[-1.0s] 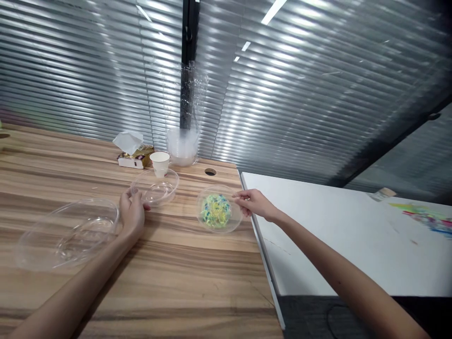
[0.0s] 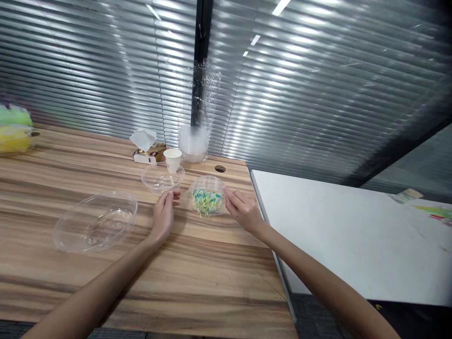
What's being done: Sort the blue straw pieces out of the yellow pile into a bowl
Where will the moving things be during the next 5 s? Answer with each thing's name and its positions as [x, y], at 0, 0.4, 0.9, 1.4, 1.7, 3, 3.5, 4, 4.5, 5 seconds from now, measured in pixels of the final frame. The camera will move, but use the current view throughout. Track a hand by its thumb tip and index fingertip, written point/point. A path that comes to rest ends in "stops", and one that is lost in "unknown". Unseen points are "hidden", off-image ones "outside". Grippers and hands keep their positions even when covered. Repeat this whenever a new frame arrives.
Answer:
round clear plastic bowl: [208, 196] [207, 197] [208, 196] [225, 180] [238, 184] [260, 176] [370, 223] [385, 228] [391, 231] [391, 231]
pile of yellow and blue straw pieces: [206, 202] [205, 210] [205, 213] [205, 213] [211, 214] [210, 216] [208, 217] [208, 217] [208, 215] [202, 220]
left hand: [173, 191]/[180, 193] [181, 192]/[188, 195] [180, 191]/[187, 196] [194, 201]/[198, 196] [204, 222]/[213, 206] [198, 221]/[205, 208] [195, 213]/[201, 206] [195, 211]/[199, 202] [210, 234]/[221, 217] [212, 250]/[225, 229]
right hand: [229, 199]/[221, 188] [226, 207]/[217, 198] [227, 209]/[212, 206] [244, 186]/[242, 175] [251, 185]/[251, 179] [257, 189]/[252, 189] [385, 229]/[376, 223] [392, 224]/[384, 214] [226, 219]/[219, 206] [216, 221]/[209, 207]

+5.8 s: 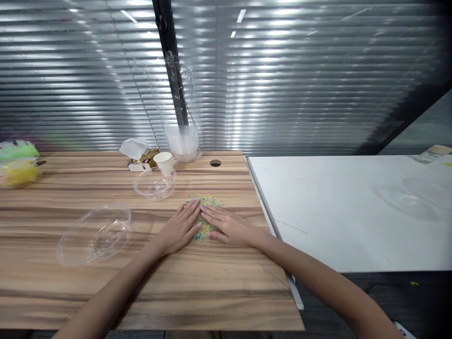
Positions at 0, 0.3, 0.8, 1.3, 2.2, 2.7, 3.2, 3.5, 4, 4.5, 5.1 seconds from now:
left hand: [199, 227]/[205, 207] [203, 233]/[207, 208] [203, 235]/[208, 210] [201, 234]/[206, 210] [202, 237]/[208, 213] [201, 232]/[205, 209] [201, 233]/[205, 210] [204, 237]/[211, 213] stops
right hand: [207, 237]/[199, 216] [208, 233]/[201, 210] [208, 233]/[204, 208] [208, 233]/[202, 209] [209, 228]/[207, 204] [209, 228]/[206, 204] [209, 229]/[206, 206] [213, 219]/[208, 202] stops

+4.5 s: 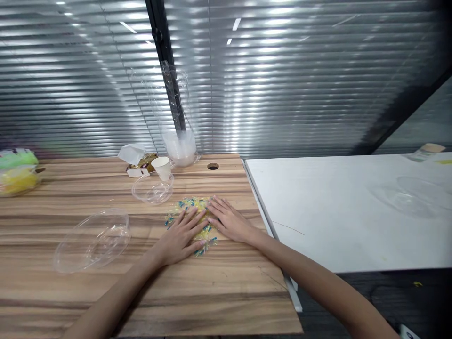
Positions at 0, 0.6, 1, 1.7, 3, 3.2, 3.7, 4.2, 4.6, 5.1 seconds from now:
oval clear plastic tray: [93, 241] [93, 241] [93, 241] [55, 251] outside stops
left hand: [203, 242]/[210, 219] [203, 241]/[210, 218] [179, 217]/[187, 203] [82, 250]/[94, 232] [82, 219]/[86, 204] [133, 199]/[133, 186] [160, 201]/[156, 192] [165, 222]/[163, 224] [169, 225]/[166, 224] [167, 227]/[164, 227]
right hand: [210, 221]/[204, 206] [210, 220]/[205, 207] [211, 218]/[205, 206] [213, 219]/[205, 208] [215, 221]/[207, 209] [214, 217]/[207, 207] [214, 213]/[206, 204] [215, 213]/[207, 205] [184, 215]/[179, 218] [175, 216]/[173, 221]

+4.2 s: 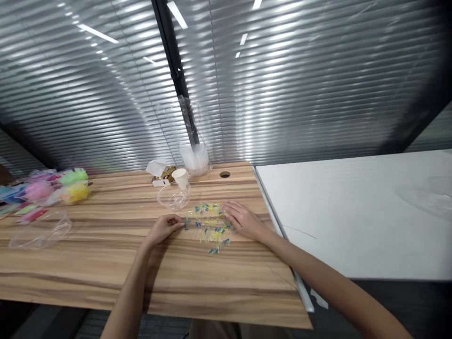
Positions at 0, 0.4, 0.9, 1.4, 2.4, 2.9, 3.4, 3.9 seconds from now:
left hand: [185, 223]/[184, 226] [188, 226]/[185, 226] [187, 228]/[184, 229] [186, 230]/[186, 228] [188, 226]/[191, 227] [193, 245]/[195, 241] [199, 222]/[201, 224] [197, 223]/[202, 225]
right hand: [227, 215]/[220, 209] [200, 218]/[196, 220] [193, 220]/[192, 223] [195, 220]/[195, 223] [212, 218]/[207, 217] [205, 234]/[205, 236] [198, 254]/[196, 255] [207, 225]/[205, 227]

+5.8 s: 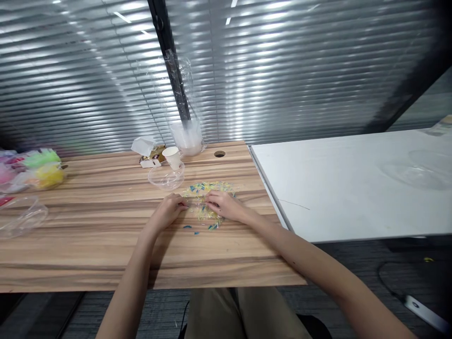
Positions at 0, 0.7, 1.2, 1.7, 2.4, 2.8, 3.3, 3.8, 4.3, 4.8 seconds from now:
small bunch of blue straw pieces: [191, 229] [194, 228] [192, 229] [194, 232] [191, 232] hidden hidden hidden [169, 235] [169, 235]
left hand: [185, 206]/[186, 209] [193, 224]/[194, 224] [196, 218]/[194, 223] [197, 225]/[198, 225] [194, 230]/[196, 232] [173, 234]/[174, 235] [182, 217]/[178, 208] [203, 203]/[198, 192] [209, 227]/[212, 226] [207, 222]/[207, 226]

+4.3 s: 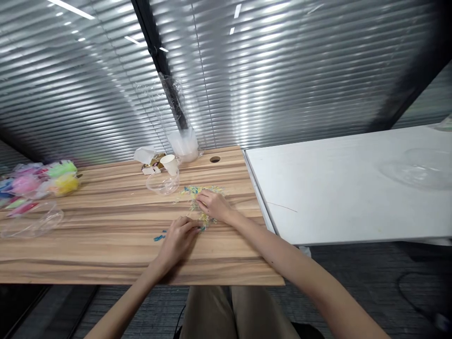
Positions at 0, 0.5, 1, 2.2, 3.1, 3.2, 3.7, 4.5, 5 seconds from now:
left hand: [198, 229]/[201, 228] [196, 224]/[197, 227] [203, 229]/[203, 230] [158, 232]/[161, 234] [163, 235]/[163, 234] [160, 235]/[160, 233] [165, 234]/[165, 232] [214, 217]/[215, 219] [209, 212]/[210, 214]
right hand: [198, 201]/[198, 204] [198, 202]/[198, 204] [197, 202]/[197, 204] [198, 205]/[199, 207] [198, 203]/[199, 206] [198, 203]/[199, 206] [200, 200]/[199, 203] [206, 194]/[203, 195] [209, 190]/[204, 190]

